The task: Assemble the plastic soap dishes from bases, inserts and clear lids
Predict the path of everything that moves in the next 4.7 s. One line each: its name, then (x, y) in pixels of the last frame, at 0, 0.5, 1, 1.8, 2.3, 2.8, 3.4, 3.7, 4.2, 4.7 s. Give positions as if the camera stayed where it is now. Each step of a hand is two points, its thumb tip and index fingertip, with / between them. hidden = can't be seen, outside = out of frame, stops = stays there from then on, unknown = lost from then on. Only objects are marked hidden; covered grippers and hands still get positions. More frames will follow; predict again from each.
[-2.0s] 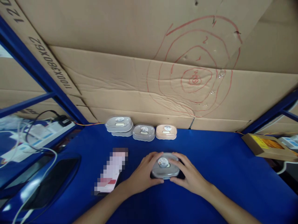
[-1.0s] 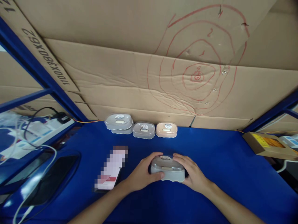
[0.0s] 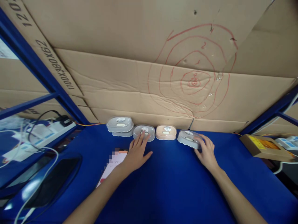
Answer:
grey soap dish insert: (144, 134) (153, 153) (163, 172) (163, 181) (166, 176) (169, 173) (174, 164) (172, 164) (168, 164) (169, 164)
clear lid with sticker: (144, 131) (153, 150) (164, 167) (173, 150) (175, 147) stops
cream soap dish base: hidden hidden hidden (162, 179) (167, 174) (169, 188) (169, 184) (163, 192) (162, 199) (160, 201)
left hand: (150, 150)/(151, 136) (156, 162)/(159, 150) (159, 187)/(167, 154) (155, 200)/(165, 162) (159, 195)/(167, 158) (162, 196)/(166, 154) (164, 196)/(169, 161) (160, 212)/(170, 159) (162, 221)/(175, 169) (162, 179)/(167, 154)
right hand: (194, 146)/(194, 138) (194, 147)/(190, 138) (172, 190)/(169, 162) (178, 161)/(177, 148) (172, 196)/(166, 170) (175, 184)/(170, 166) (177, 174)/(174, 161) (176, 175)/(173, 162) (176, 181)/(171, 162) outside/(167, 211)

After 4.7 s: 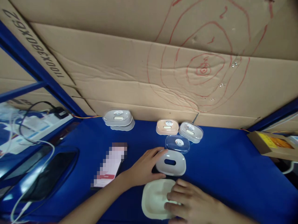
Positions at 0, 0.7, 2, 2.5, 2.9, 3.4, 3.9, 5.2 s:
grey soap dish insert: (170, 162) (169, 170) (169, 166) (170, 165) (170, 166) (169, 165) (169, 165) (170, 162)
clear lid with sticker: (177, 144) (177, 144) (178, 144) (172, 151) (173, 153) (172, 154) (170, 155) (171, 157)
cream soap dish base: (159, 199) (169, 182) (169, 168) hidden hidden hidden hidden hidden
left hand: (163, 177)/(168, 151) (160, 186)/(166, 160) (158, 180)/(169, 165) (163, 180)/(169, 160) (163, 184)/(168, 158) (164, 181)/(168, 151) (163, 179)/(168, 151) (168, 178)/(164, 146)
right hand: outside/(166, 209) (185, 174)/(182, 164) (183, 154)/(182, 143) (183, 162)/(180, 148) (184, 166)/(181, 150) (182, 166)/(179, 150) (180, 166)/(176, 151) (183, 169)/(177, 154)

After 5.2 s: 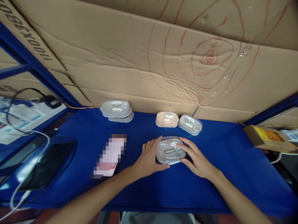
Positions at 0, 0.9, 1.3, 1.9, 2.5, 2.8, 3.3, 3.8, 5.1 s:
grey soap dish insert: (169, 153) (170, 156) (173, 163) (172, 160) (167, 156) (168, 154) (170, 155) (169, 155) (146, 127)
clear lid with sticker: (171, 148) (181, 134) (178, 137) (178, 137) (178, 137) (183, 136) (171, 149) (170, 149) (146, 124)
cream soap dish base: hidden (170, 156) (172, 162) (170, 158) (167, 154) (167, 154) hidden hidden hidden
left hand: (167, 167)/(164, 138) (165, 172)/(167, 143) (164, 180)/(172, 149) (167, 180)/(169, 146) (160, 170)/(167, 145) (162, 171)/(165, 141) (167, 163)/(165, 136) (166, 164)/(164, 136) (141, 134)/(144, 124)
right hand: (182, 159)/(177, 145) (189, 143)/(188, 133) (184, 147)/(182, 137) (181, 168)/(175, 157) (181, 153)/(181, 137) (188, 145)/(187, 136) (182, 161)/(177, 148) (180, 164)/(176, 147) (180, 152)/(180, 137)

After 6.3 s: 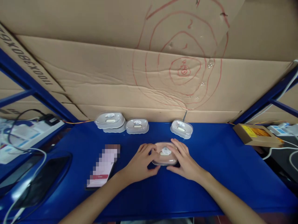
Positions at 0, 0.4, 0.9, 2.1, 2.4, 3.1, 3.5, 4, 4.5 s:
peach soap dish insert: (164, 156) (163, 162) (167, 183) (160, 162) (161, 162) (167, 149) (165, 151) (172, 141) (161, 159)
clear lid with sticker: (165, 152) (169, 151) (166, 146) (157, 132) stops
cream soap dish base: hidden (163, 161) (167, 183) (156, 178) (155, 180) (158, 186) (157, 182) (155, 159) (158, 166)
left hand: (156, 165)/(160, 158) (156, 175)/(156, 144) (157, 205)/(169, 169) (154, 173)/(156, 150) (156, 174)/(157, 147) (142, 203)/(162, 177) (146, 202)/(162, 170) (151, 175)/(152, 144) (157, 175)/(151, 139)
right hand: (169, 166)/(167, 147) (172, 163)/(171, 146) (170, 156)/(168, 145) (170, 183)/(164, 155) (169, 177)/(163, 157) (172, 161)/(170, 145) (172, 160)/(169, 145) (178, 151)/(175, 146) (169, 171)/(164, 158)

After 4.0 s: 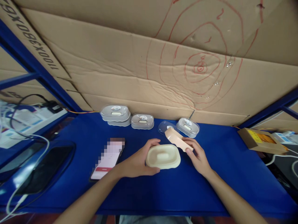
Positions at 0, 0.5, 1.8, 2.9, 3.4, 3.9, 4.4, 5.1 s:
peach soap dish insert: (178, 139) (167, 156) (168, 156) hidden hidden (162, 152) (164, 155) (165, 159)
clear lid with sticker: (166, 128) (166, 128) (166, 128) hidden hidden (163, 142) (166, 144) (166, 150)
cream soap dish base: (163, 157) (165, 164) hidden hidden hidden hidden hidden hidden
left hand: (158, 173)/(159, 140) (165, 173)/(158, 135) (163, 162)/(161, 141) unknown
right hand: (185, 150)/(182, 144) (175, 170)/(171, 156) (178, 163)/(174, 153) unknown

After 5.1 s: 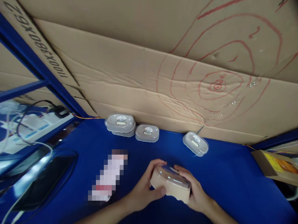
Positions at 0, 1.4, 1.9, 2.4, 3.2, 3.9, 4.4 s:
grey soap dish insert: (195, 145) (195, 148) (166, 186) (171, 203) (165, 195) (168, 188) (168, 192)
clear lid with sticker: (196, 141) (196, 144) (166, 180) (173, 160) (173, 156) stops
cream soap dish base: hidden hidden hidden (171, 202) (167, 191) (142, 154) (149, 166)
peach soap dish insert: (170, 186) (171, 137) stops
clear lid with sticker: (172, 176) (172, 135) stops
left hand: (165, 190)/(164, 164) (162, 170)/(163, 163) (155, 159)/(168, 165) (161, 171)/(173, 182) (156, 167)/(169, 174) (129, 145)/(139, 142) (139, 149)/(149, 150)
right hand: (176, 197)/(178, 172) (195, 153)/(199, 142) (171, 213)/(171, 176) (175, 172)/(174, 158) outside/(164, 184) (173, 202)/(167, 180) (172, 205)/(168, 179)

